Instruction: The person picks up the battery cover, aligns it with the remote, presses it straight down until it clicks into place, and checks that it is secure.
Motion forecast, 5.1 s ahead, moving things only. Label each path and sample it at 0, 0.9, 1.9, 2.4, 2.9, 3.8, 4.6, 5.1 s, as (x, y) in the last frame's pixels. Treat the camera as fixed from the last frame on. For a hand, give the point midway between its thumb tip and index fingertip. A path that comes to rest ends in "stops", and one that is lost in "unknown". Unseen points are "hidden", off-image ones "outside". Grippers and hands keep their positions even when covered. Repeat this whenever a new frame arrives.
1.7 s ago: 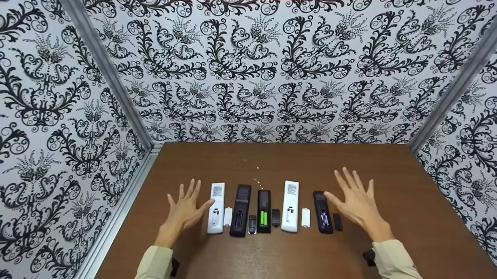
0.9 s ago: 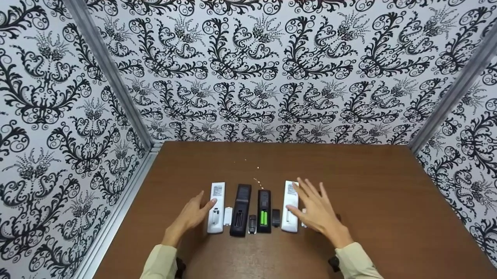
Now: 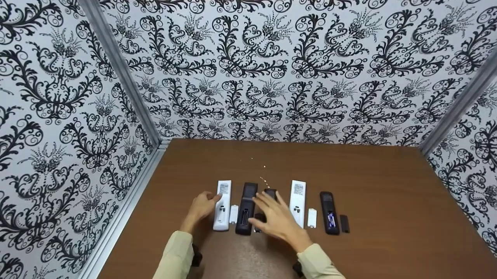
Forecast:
white battery cover: (234, 214) (234, 214) (233, 211) (234, 210) (233, 209) (223, 211) (222, 214) (221, 215)
left hand: (217, 196) (223, 200) (225, 199) (229, 204) (224, 199) stops
right hand: (253, 211) (237, 218) (234, 223) (235, 222) (234, 221) (223, 205) stops

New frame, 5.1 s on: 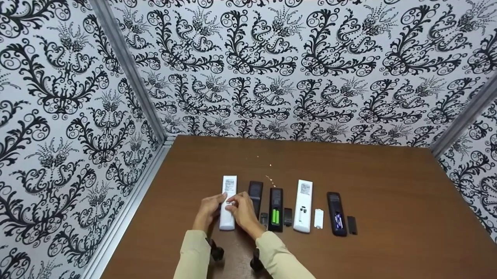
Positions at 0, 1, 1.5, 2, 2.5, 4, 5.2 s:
left hand: (228, 197) (228, 197) (229, 197) (230, 197) (233, 192) (259, 202) (254, 195)
right hand: (228, 207) (233, 201) (234, 204) (233, 206) (241, 207) (266, 228) (257, 225)

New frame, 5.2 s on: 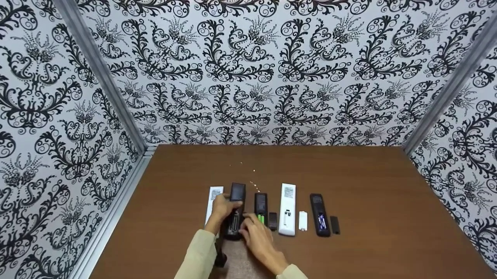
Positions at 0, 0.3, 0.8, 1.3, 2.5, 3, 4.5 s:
right hand: (243, 231) (240, 229) (236, 235) (237, 230) (240, 213) (236, 212) (240, 210)

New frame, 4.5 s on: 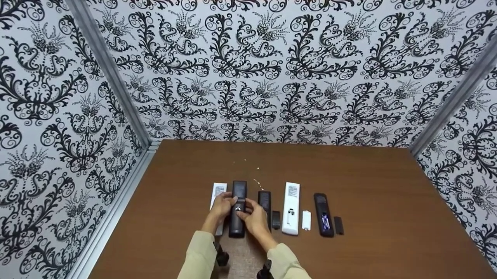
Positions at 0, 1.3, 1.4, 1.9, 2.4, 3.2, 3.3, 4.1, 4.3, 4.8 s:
left hand: (237, 198) (238, 198) (238, 200) (240, 201) (239, 201) (264, 204) (266, 207) (267, 206) (268, 207) (265, 202)
right hand: (243, 208) (245, 208) (243, 208) (246, 208) (251, 215) (273, 222) (273, 223) (277, 230) (277, 230) (272, 224)

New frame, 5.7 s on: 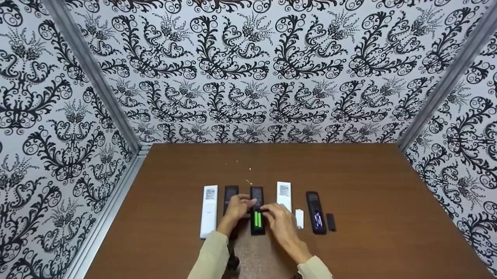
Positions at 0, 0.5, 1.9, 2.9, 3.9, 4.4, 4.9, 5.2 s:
small black battery cover: (262, 212) (258, 214) (257, 219) stops
left hand: (255, 201) (256, 201) (255, 200) (255, 200) (256, 207) (254, 205) (272, 201) (277, 199)
right hand: (264, 212) (261, 209) (258, 211) (262, 208) (260, 209) (261, 216) (277, 227) (289, 227)

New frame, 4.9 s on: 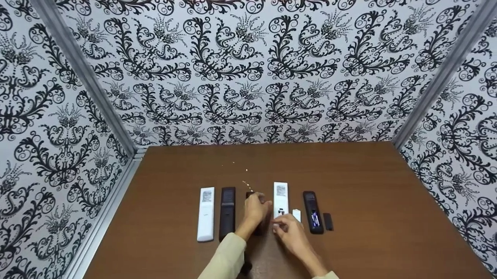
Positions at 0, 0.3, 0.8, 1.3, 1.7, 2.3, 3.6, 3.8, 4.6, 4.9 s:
white battery cover: (297, 215) (297, 215) (297, 217) (297, 218) (297, 217) (296, 219) (289, 217) (285, 216) (281, 217) (280, 218)
left hand: (269, 201) (274, 200) (284, 207) (283, 209) (282, 206) (279, 206) stops
right hand: (275, 228) (287, 227) (295, 229) (295, 230) (295, 231) (294, 231) (290, 212) (287, 211) (281, 212) (280, 212)

